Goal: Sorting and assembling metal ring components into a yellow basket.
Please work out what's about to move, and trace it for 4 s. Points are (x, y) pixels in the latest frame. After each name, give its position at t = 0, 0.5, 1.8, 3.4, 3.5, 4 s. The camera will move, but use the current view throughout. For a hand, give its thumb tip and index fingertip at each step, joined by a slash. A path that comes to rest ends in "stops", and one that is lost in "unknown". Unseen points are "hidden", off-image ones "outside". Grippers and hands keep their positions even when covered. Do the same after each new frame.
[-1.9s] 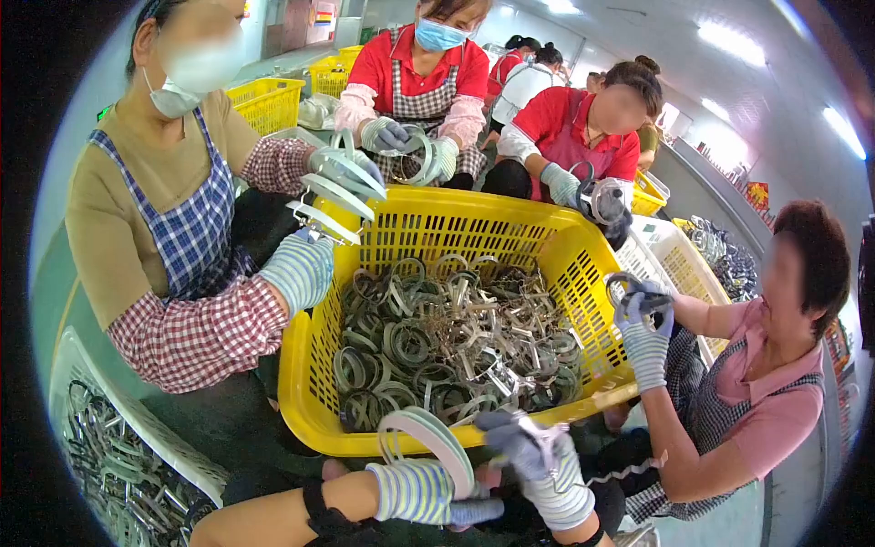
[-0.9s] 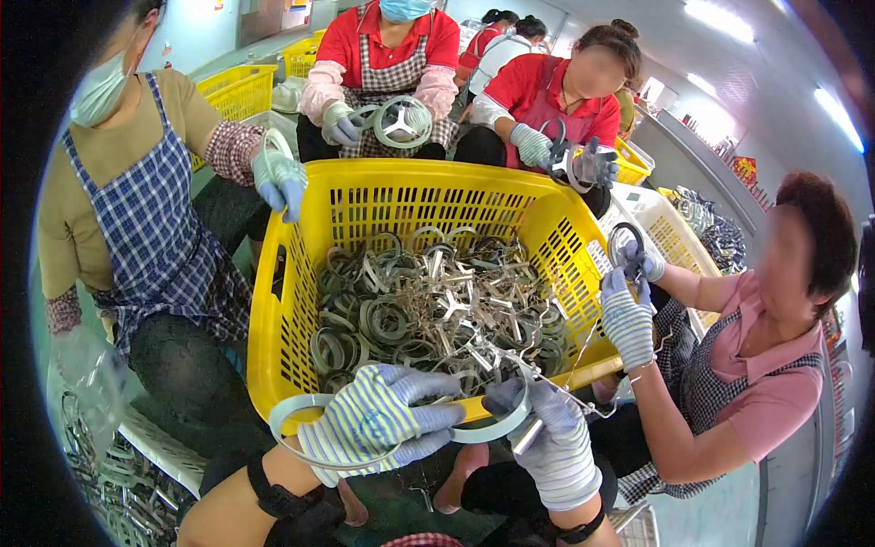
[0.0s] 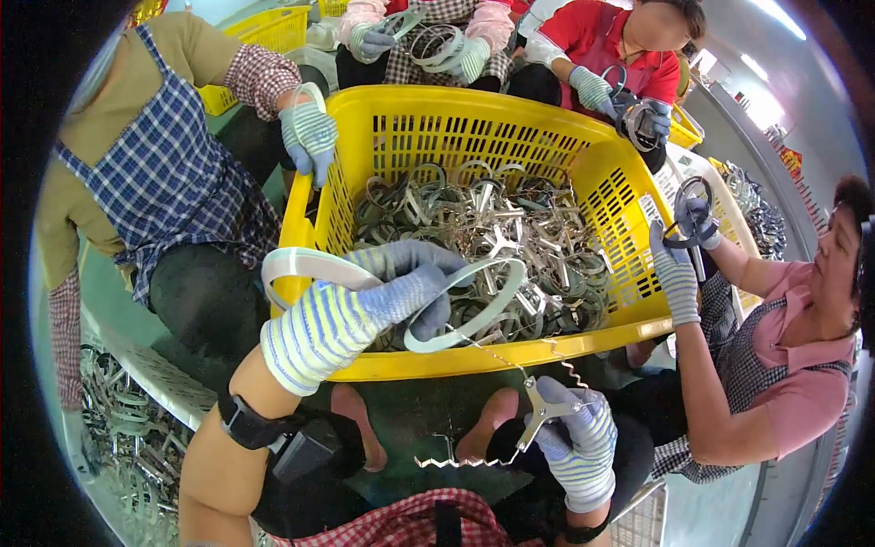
three-pronged metal wire rack: (543, 409) (540, 403) (578, 391) (539, 370) stops
pale green ring: (466, 304) (476, 335) (533, 352) (550, 313) (552, 316) (549, 335)
pale green ring: (321, 283) (342, 302) (356, 357) (366, 359) (367, 359) (374, 376)
pale pink ring: (319, 289) (336, 306) (351, 369) (362, 367) (362, 367) (372, 383)
left hand: (443, 268)/(450, 274) (466, 323)/(484, 320) (481, 408)/(497, 370) (509, 390)/(526, 277) (510, 390)/(525, 285) (505, 385)/(518, 326)
right hand: (531, 427)/(547, 388) (535, 421)/(541, 386) (566, 406)/(579, 376) (564, 385)/(519, 407) (563, 384)/(519, 406) (554, 380)/(512, 384)

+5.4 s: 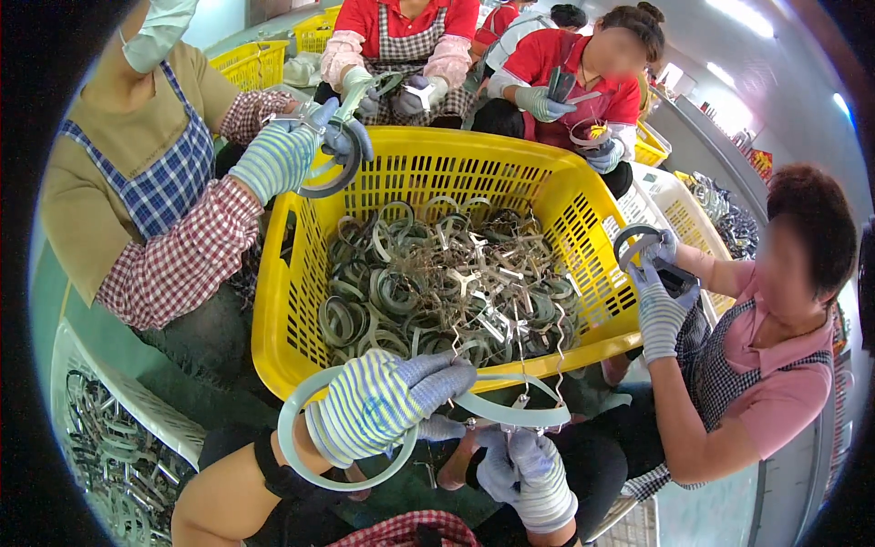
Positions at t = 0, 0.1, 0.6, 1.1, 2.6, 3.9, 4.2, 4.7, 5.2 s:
three-pronged metal wire rack: (511, 423) (503, 424) (489, 416) (487, 449) (538, 417) (514, 413) (519, 412) (524, 402) (520, 412)
pale green ring: (511, 401) (506, 402) (488, 403) (486, 449) (536, 420) (505, 415) (512, 407) (521, 397) (519, 408)
pale green ring: (347, 428) (339, 430) (335, 417) (388, 454) (441, 336) (456, 374) (459, 362) (503, 365) (505, 365)
pale pink ring: (347, 432) (339, 434) (335, 421) (395, 451) (287, 345) (301, 397) (306, 404) (334, 438) (338, 428)
left hand: (454, 432)/(465, 375) (448, 435)/(459, 381) (444, 420)/(447, 382) (446, 508)/(473, 473) (407, 340)/(420, 335) (427, 411)/(430, 382) (433, 409)/(427, 375) (453, 437)/(479, 377) (445, 407)/(462, 365)
right hand: (524, 430)/(480, 437) (523, 433)/(475, 443) (494, 432)/(463, 438) (461, 468)/(446, 437) (508, 425)/(508, 410) (506, 438)/(508, 415) (516, 432)/(521, 406) (516, 421)/(521, 396) (531, 426)/(512, 449)

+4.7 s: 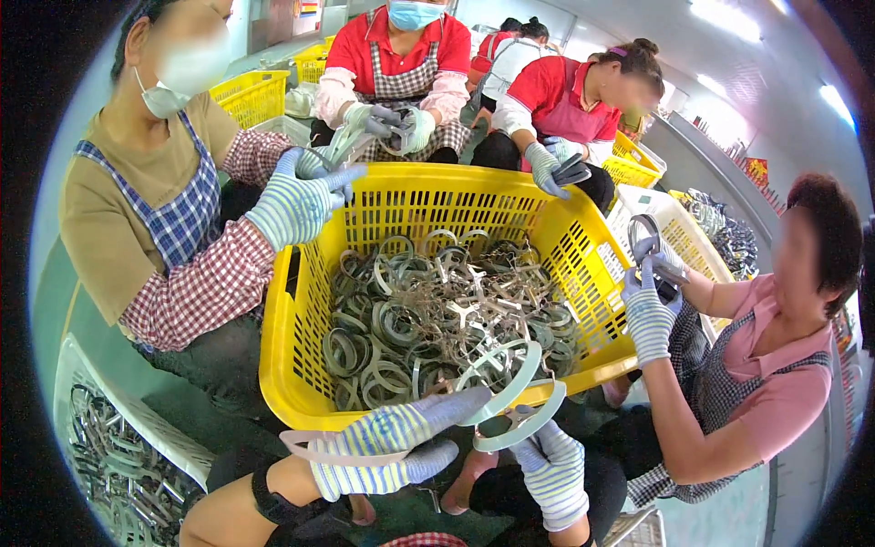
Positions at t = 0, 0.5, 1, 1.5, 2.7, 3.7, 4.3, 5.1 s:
three-pronged metal wire rack: (522, 421) (517, 429) (514, 424) (527, 420) (550, 453) (506, 442) (527, 443) (507, 438)
pale green ring: (520, 417) (516, 425) (510, 416) (527, 413) (551, 457) (499, 438) (520, 439) (507, 441)
pale green ring: (498, 383) (501, 385) (498, 377) (519, 377) (558, 435) (482, 415) (504, 409) (510, 425)
pale pink ring: (343, 447) (347, 440) (344, 448) (352, 447) (437, 351) (461, 385) (482, 376) (510, 409)
left hand: (452, 449)/(476, 395) (445, 423)/(461, 384) (457, 425)/(452, 352) (461, 439)/(478, 388) (417, 382)/(426, 371) (435, 428)/(456, 379) (431, 416)/(445, 388) (474, 476)/(492, 444)
right hand: (515, 440)/(520, 416) (527, 442)/(511, 464) (520, 434)/(508, 435) (532, 431)/(518, 439) (515, 451)/(512, 433) (499, 460)/(497, 438) (531, 449)/(511, 444) (476, 487)/(471, 430)

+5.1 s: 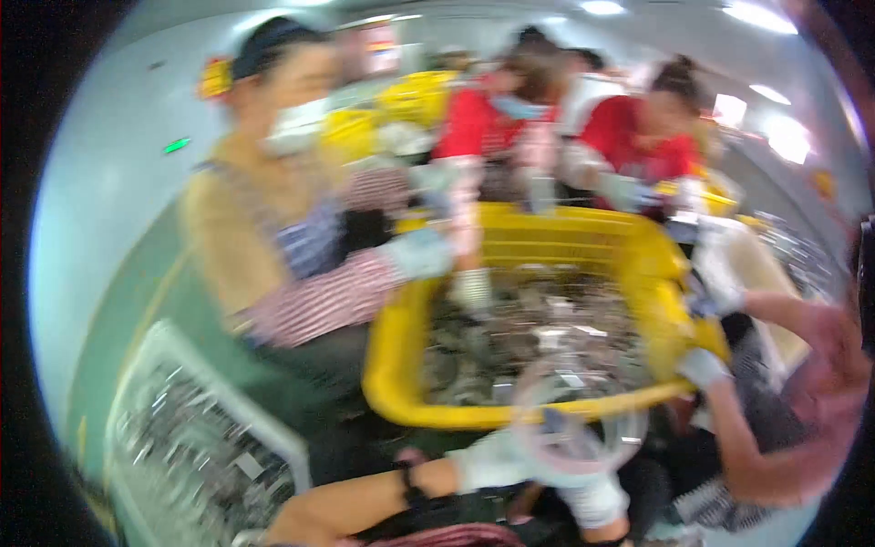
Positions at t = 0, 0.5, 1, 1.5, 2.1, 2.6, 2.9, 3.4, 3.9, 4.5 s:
three-pronged metal wire rack: (574, 435) (199, 413) hidden hidden hidden hidden hidden hidden hidden hidden
pale green ring: (574, 438) (191, 406) hidden hidden hidden hidden hidden hidden hidden hidden
pale green ring: (578, 424) (175, 389) hidden hidden hidden hidden hidden hidden hidden hidden
pale pink ring: (580, 410) (160, 372) hidden hidden hidden hidden hidden hidden hidden hidden
three-pronged metal wire rack: hidden hidden hidden hidden hidden hidden hidden (550, 377) (618, 402) (677, 447)
left hand: (542, 463)/(561, 440) (248, 447)/(248, 432) outside (236, 505)/(235, 514) (554, 357)/(553, 368) (565, 361)/(556, 368) (544, 397)/(542, 392) (571, 323)/(571, 336) (662, 343)/(665, 362) (445, 399)/(446, 402)
right hand: (541, 476)/(546, 427) (628, 425)/(601, 402) (638, 419)/(612, 393) (651, 430)/(626, 416) (697, 429)/(677, 426) (709, 432)/(691, 436) (706, 419)/(692, 434) (700, 433)/(680, 437) (640, 419)/(606, 422) (700, 311)/(682, 314)

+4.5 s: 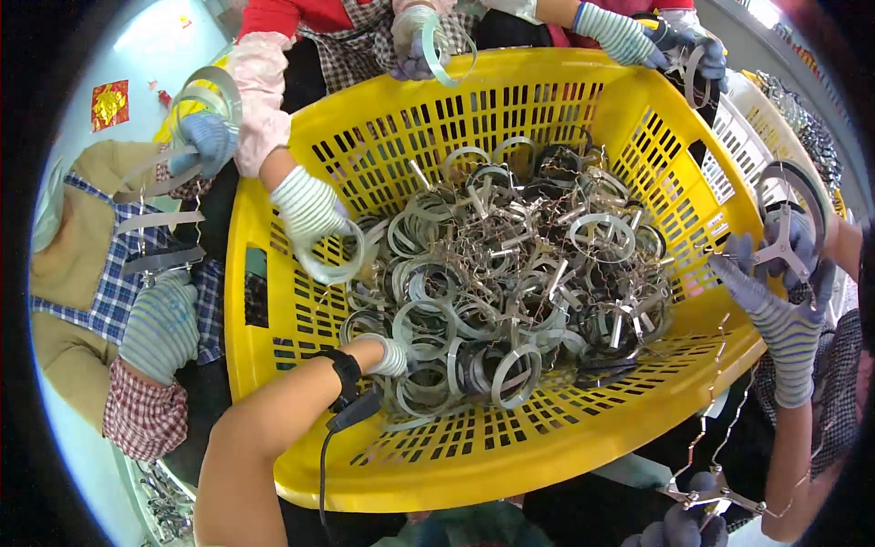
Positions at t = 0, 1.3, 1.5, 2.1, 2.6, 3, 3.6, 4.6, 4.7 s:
three-pronged metal wire rack: (720, 495) outside outside outside outside outside outside outside outside
bunch of pale green rings: hidden (426, 445) (437, 543) outside outside outside outside outside outside
left hand: (397, 370)/(403, 368) (391, 450)/(369, 408) (398, 540)/(412, 499) outside outside outside (428, 526)/(466, 508) outside outside/(316, 540)
right hand: (781, 235)/(741, 227) outside/(632, 546) outside/(609, 537) outside/(568, 541) outside outside/(516, 529) outside outside/(546, 539) outside/(542, 542)

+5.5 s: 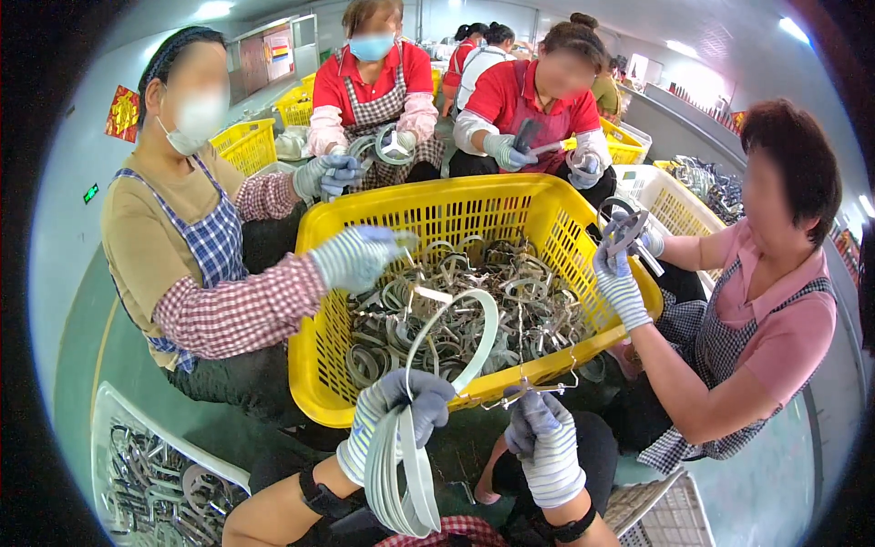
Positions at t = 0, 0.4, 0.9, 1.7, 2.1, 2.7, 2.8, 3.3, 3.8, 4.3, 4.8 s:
three-pronged metal wire rack: (526, 391) (523, 405) (535, 386) (492, 393) (507, 377) (501, 397) (503, 398) (494, 396) (492, 404) (475, 406) (463, 403)
bunch of pale green rings: (401, 473) (371, 429) (386, 457) (343, 440) (387, 465) (443, 448) (444, 448) (459, 477) (454, 466) (450, 458) (450, 445)
pale green ring: (453, 346) (402, 328) (418, 326) (417, 356) (467, 336) (492, 365) (492, 369) (511, 357) (485, 367) (470, 369) (453, 370)
left hand: (436, 398)/(442, 390) (393, 348)/(405, 342) (419, 373)/(428, 370) (400, 399)/(406, 377) (428, 418)/(454, 362) (444, 419)/(456, 371) (451, 422)/(464, 373) (481, 457)/(496, 416) (462, 424)/(477, 396) (452, 424)/(461, 405) (454, 416)/(471, 393)
right hand: (533, 393)/(514, 397) (528, 412)/(496, 426) (564, 386)/(531, 404) (488, 414)/(495, 403) (511, 387)/(516, 387) (531, 393)/(515, 438) (529, 391)/(514, 434) (506, 390)/(496, 384) (494, 403)/(480, 403) (477, 407)/(469, 399) (468, 406)/(462, 397)

